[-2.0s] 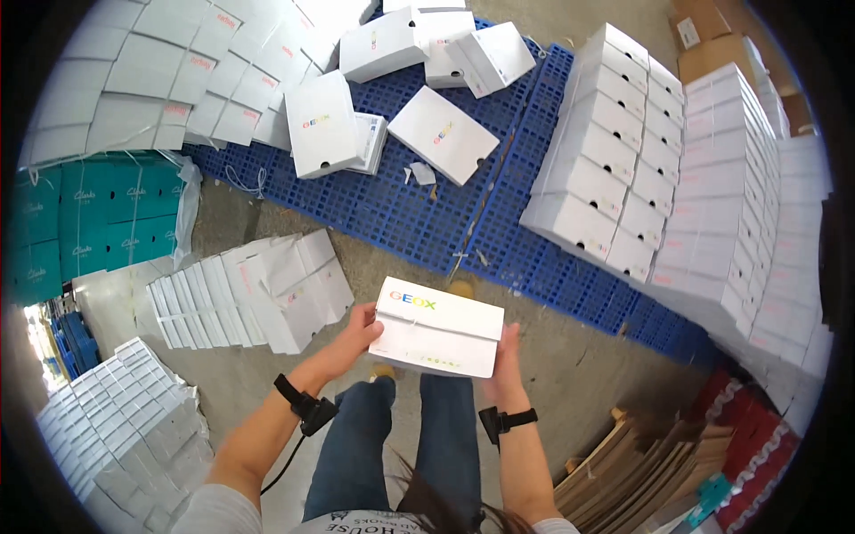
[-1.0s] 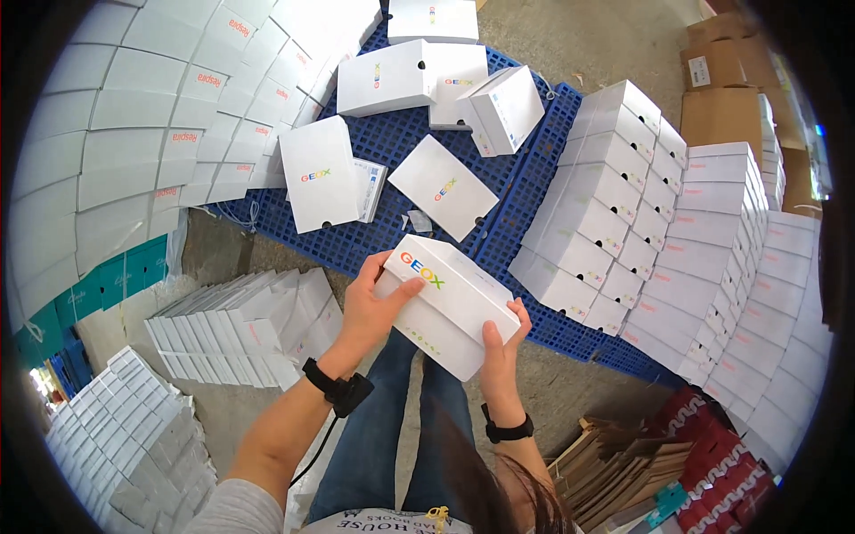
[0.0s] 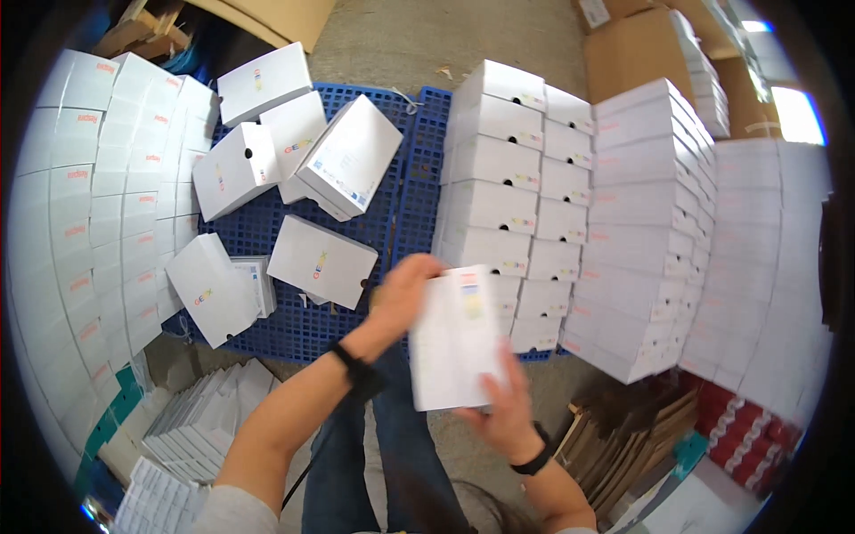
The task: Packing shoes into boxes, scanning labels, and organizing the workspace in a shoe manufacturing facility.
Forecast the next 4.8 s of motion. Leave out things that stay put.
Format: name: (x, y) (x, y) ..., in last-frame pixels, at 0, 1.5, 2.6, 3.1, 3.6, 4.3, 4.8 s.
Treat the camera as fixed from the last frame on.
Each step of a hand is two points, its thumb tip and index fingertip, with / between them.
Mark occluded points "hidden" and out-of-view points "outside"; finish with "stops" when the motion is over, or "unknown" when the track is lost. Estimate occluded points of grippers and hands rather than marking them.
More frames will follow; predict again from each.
white GEOX shoe box: (456, 336) hidden (479, 254) stops
white GEOX shoe box: (350, 156) (516, 261) (487, 290) stops
white GEOX shoe box: (322, 262) (322, 262) (328, 257) (323, 248) (465, 296) (562, 269) (563, 276)
left hand: (430, 268)/(443, 277) (478, 277)/(508, 299) (283, 240)/(272, 233) (272, 233)/(277, 214) (382, 368)/(383, 276) (457, 277)/(471, 236) (196, 324)/(189, 323)
right hand: (451, 410)/(482, 373) (524, 290)/(519, 276) (373, 264)/(377, 261) (333, 314)/(368, 266) (402, 386)/(499, 367) (515, 376)/(545, 383) (256, 288)/(259, 272)

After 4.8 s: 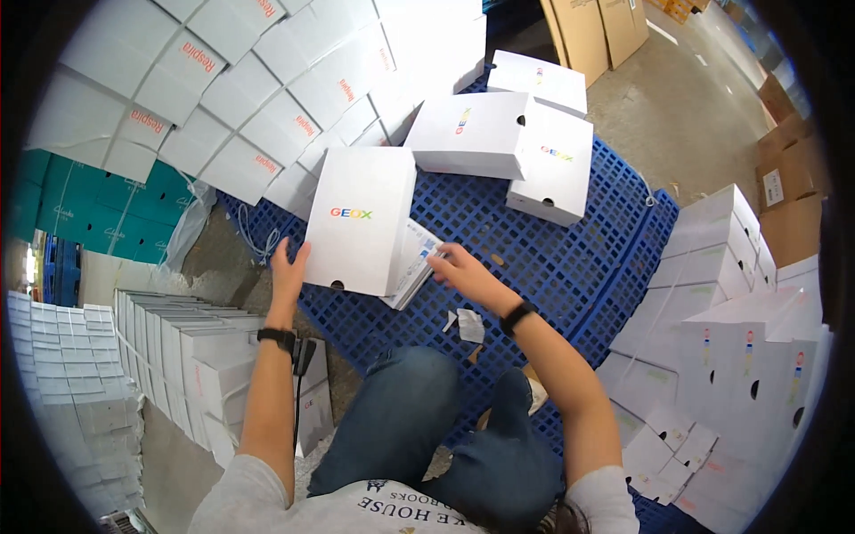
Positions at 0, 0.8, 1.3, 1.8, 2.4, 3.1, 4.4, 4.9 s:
white GEOX shoe box: (359, 219) (644, 289) (701, 527) (695, 479) (681, 467) stops
white GEOX shoe box: (413, 263) (382, 243) (383, 240) (390, 242) (370, 258) (559, 227) (670, 497) (674, 495)
white GEOX shoe box: (468, 135) (468, 135) (468, 135) (468, 135) (468, 135) hidden (478, 136) (769, 434)
left hand: (304, 245)/(294, 238) (364, 247)/(361, 257) (364, 250)/(375, 255) (375, 254)/(381, 259) (342, 272)/(368, 273) (568, 323)/(593, 328) (468, 146)/(475, 157) (713, 490)/(743, 336)
right hand: (430, 261)/(436, 251) (670, 467)/(674, 418) outside (685, 462)/(704, 436) (393, 274)/(410, 274) (651, 405)/(691, 302) outside/(702, 533) outside/(701, 523)

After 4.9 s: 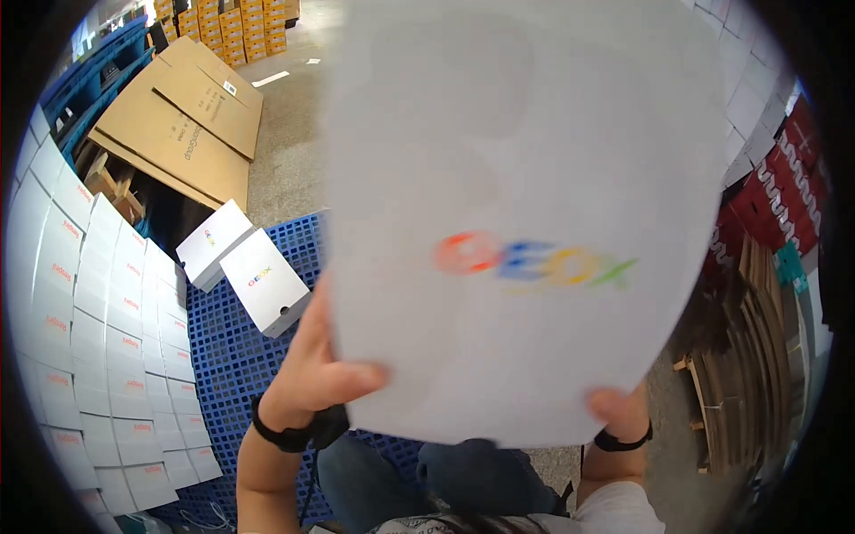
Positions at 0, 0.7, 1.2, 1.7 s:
white GEOX shoe box: (584, 300) (557, 310) stops
white GEOX shoe box: (514, 227) (629, 241) (607, 247) (607, 247)
white GEOX shoe box: (265, 280) (265, 280) (280, 278) (249, 255)
left hand: (378, 391)/(374, 261) (280, 329)/(278, 339) (274, 321)/(270, 320) (223, 395)/(221, 357)
right hand: (583, 400)/(579, 312) (703, 278)/(690, 265) (530, 398)/(514, 386) (425, 442)/(442, 322)

